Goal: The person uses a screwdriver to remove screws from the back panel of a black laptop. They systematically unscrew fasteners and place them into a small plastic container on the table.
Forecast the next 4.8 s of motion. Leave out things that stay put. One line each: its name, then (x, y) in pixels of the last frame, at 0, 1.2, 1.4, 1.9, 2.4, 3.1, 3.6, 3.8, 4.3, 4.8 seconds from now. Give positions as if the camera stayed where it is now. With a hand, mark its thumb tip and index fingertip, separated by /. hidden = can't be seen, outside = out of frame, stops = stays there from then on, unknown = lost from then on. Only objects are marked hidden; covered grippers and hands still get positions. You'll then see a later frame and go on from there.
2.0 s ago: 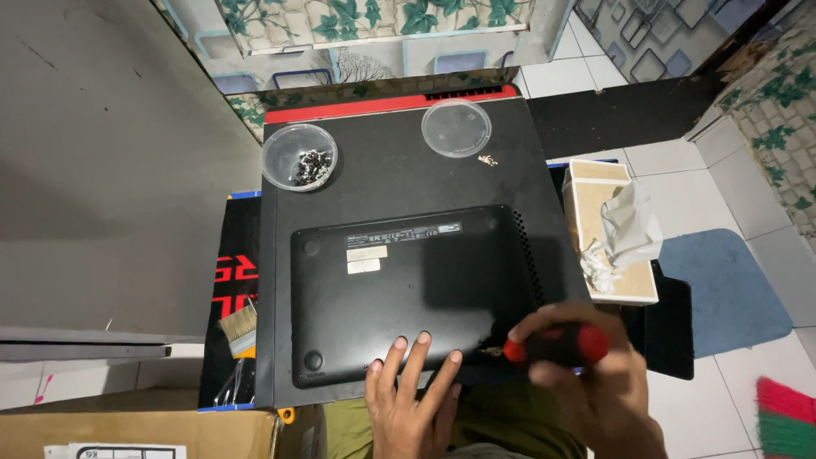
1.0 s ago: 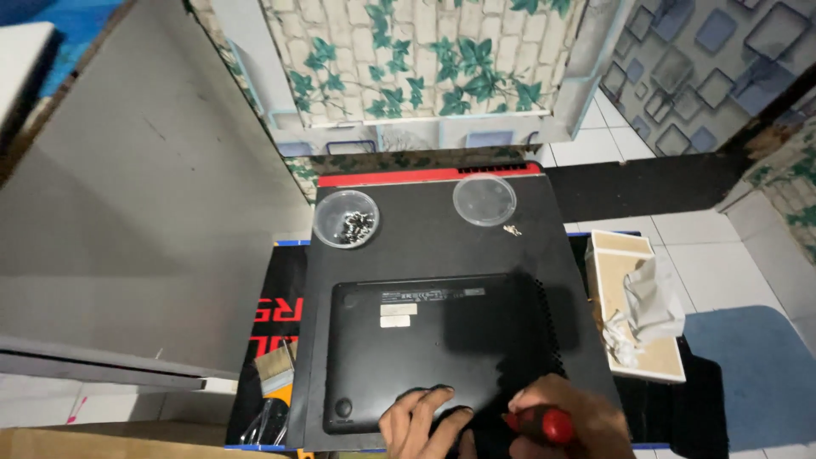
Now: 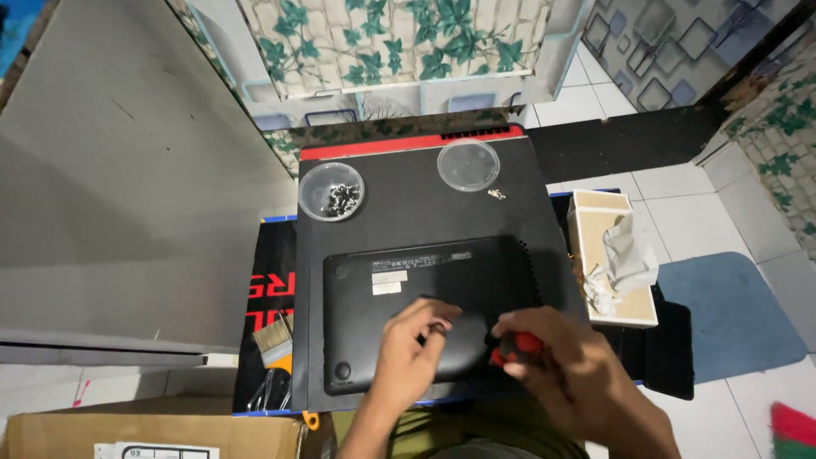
red and black screwdriver: (509, 351) (516, 359) (509, 368) (514, 364) (500, 373) (519, 374) (520, 370) (522, 362) (534, 356) (541, 354)
right hand: (513, 363)/(503, 322) (537, 363)/(526, 352) (510, 384)/(518, 375) (517, 357)/(516, 343) (504, 386)/(499, 378) (533, 441)/(515, 405) (512, 387)/(508, 389) (547, 374)/(520, 378) (569, 390)/(547, 378) (535, 385)/(548, 367)

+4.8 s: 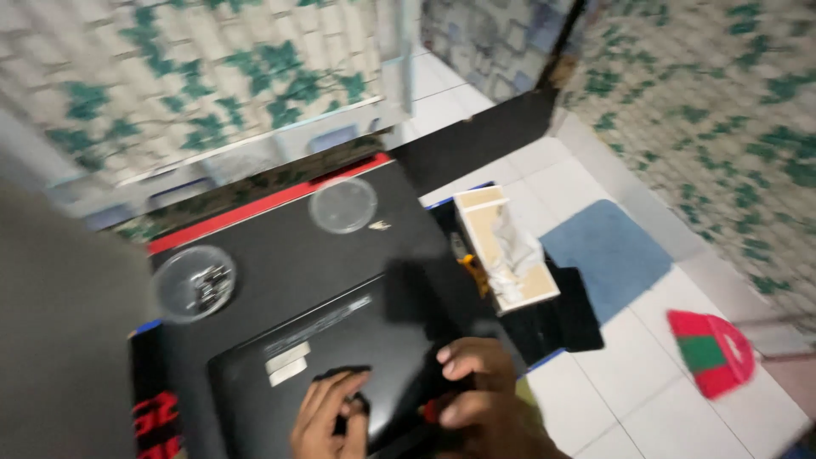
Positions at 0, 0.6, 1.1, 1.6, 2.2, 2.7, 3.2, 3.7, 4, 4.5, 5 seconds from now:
red and black screwdriver: (439, 411) (446, 386) (457, 405) (437, 407) (420, 410) (427, 408) (433, 427) (436, 424) (428, 443) (429, 429) (419, 431)
right hand: (439, 452)/(451, 420) (449, 402)/(438, 405) (451, 426)/(474, 393) (458, 438)/(457, 402) (451, 410)/(424, 402) (454, 456)/(443, 411) (430, 436)/(431, 442) outside/(457, 441) outside/(443, 444) (444, 449)/(429, 419) (439, 430)/(399, 427)

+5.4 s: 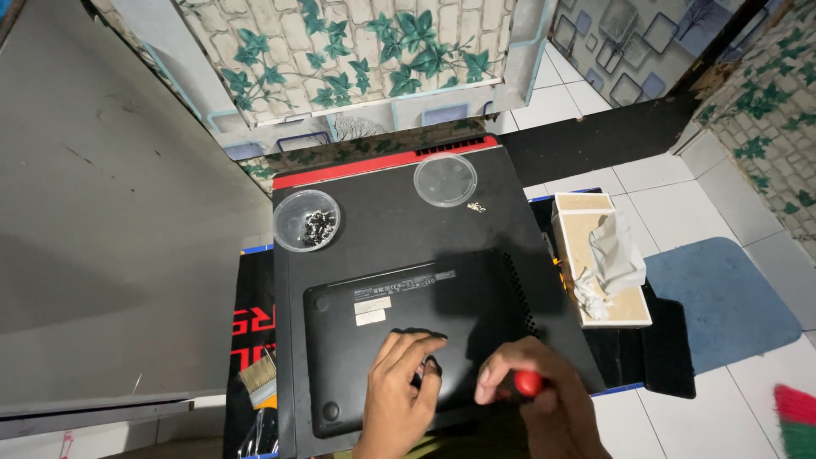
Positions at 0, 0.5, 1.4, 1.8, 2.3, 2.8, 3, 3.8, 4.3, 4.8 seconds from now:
red and black screwdriver: (509, 388) (505, 382) (508, 382) (512, 387) (527, 385) (522, 379) stops
right hand: (545, 386)/(487, 386) (542, 387)/(509, 360) (513, 393)/(512, 360) (510, 400)/(519, 359) (532, 393)/(542, 350) (525, 384)/(536, 343) (527, 385)/(535, 342) (527, 386)/(539, 345) (531, 377)/(549, 337) (533, 381)/(547, 341)

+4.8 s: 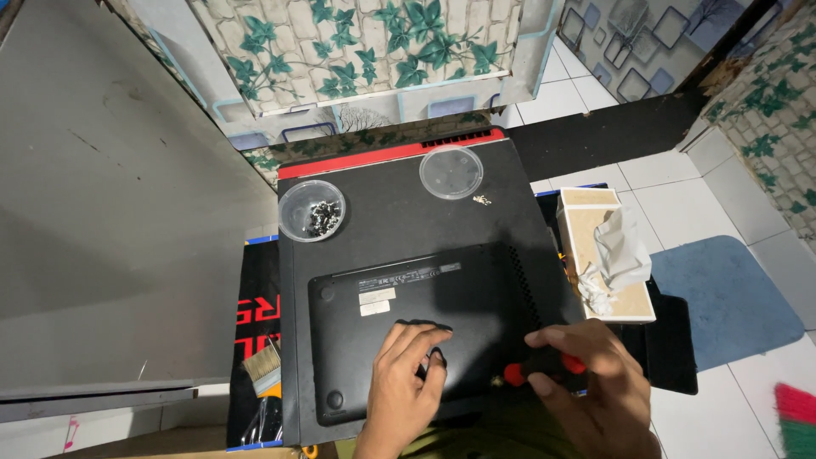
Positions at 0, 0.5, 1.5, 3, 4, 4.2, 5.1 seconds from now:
red and black screwdriver: (532, 370) (525, 381) (526, 383) (531, 394) (573, 408) (612, 400) (618, 398)
left hand: (435, 353)/(452, 338) (435, 353)/(452, 337) (460, 370)/(472, 340) (485, 385)/(490, 378) (472, 378)/(484, 374) (474, 376)/(484, 384) (479, 389)/(499, 374)
right hand: (537, 374)/(552, 334) (544, 393)/(533, 363) (523, 399)/(540, 373) (545, 409)/(544, 395) (564, 429)/(585, 393) (618, 406)/(646, 384) (623, 401)/(652, 379)

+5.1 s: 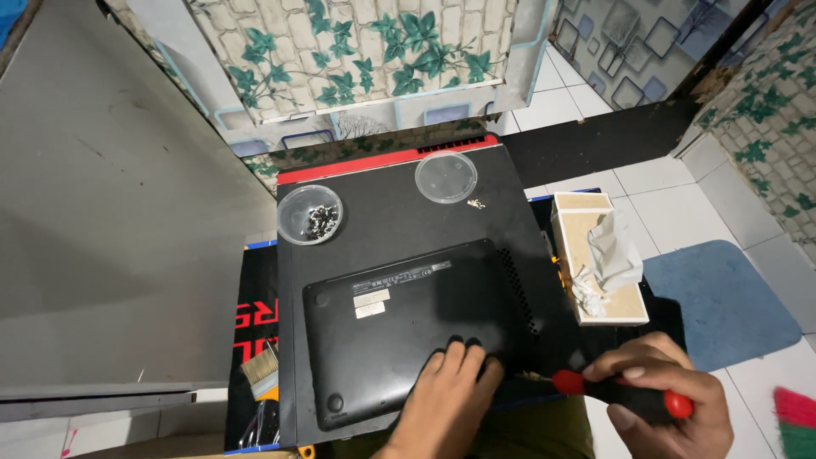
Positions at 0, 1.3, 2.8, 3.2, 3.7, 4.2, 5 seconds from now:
red and black screwdriver: (604, 391) (616, 399) (617, 399) (619, 399) (621, 398) (618, 385) (612, 369)
left hand: (474, 388)/(493, 373) (462, 392)/(485, 375) (470, 388)/(483, 382) (471, 382)/(482, 379) (459, 375)/(474, 374) (471, 376)/(479, 376) (492, 373)/(492, 376)
right hand: (609, 394)/(636, 372) (623, 402)/(649, 378) (624, 400)/(653, 380) (628, 401)/(655, 379) (630, 398)/(659, 376) (636, 389)/(669, 364) (644, 366)/(670, 336)

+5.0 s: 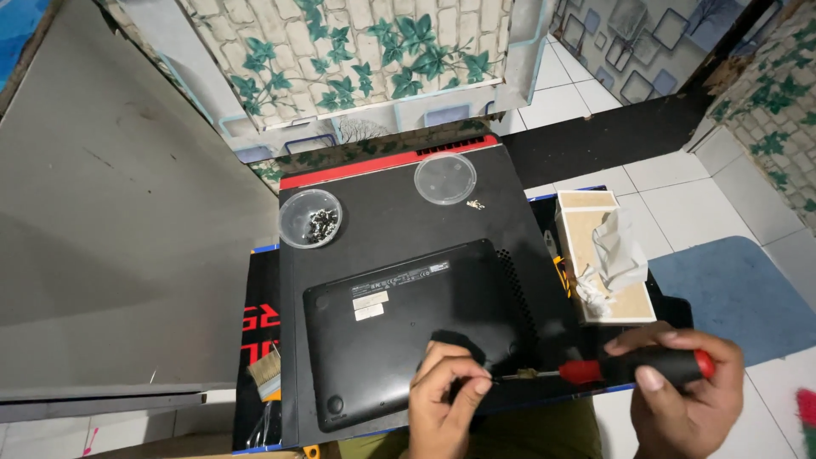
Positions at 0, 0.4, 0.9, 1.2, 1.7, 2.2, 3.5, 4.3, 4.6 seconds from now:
red and black screwdriver: (609, 370) (595, 366) (591, 361) (621, 338) (575, 363) (561, 366) (418, 278) (419, 287) (418, 289)
black laptop: (412, 333) (412, 333) (412, 333) (412, 333) (413, 330) (410, 331) (388, 329) stops
left hand: (487, 374)/(487, 376) (503, 371)/(503, 373) (493, 369)/(499, 362) (388, 353)/(387, 335) (324, 385)/(309, 360) (317, 385)/(305, 356) (327, 378)/(318, 364) stops
right hand: (642, 366)/(669, 335) (628, 365)/(650, 332) (627, 357)/(648, 327) (679, 346)/(685, 312) (575, 300)/(548, 308) (550, 310)/(529, 313) (425, 265)/(423, 236) (429, 281)/(426, 248) (426, 285)/(422, 251)

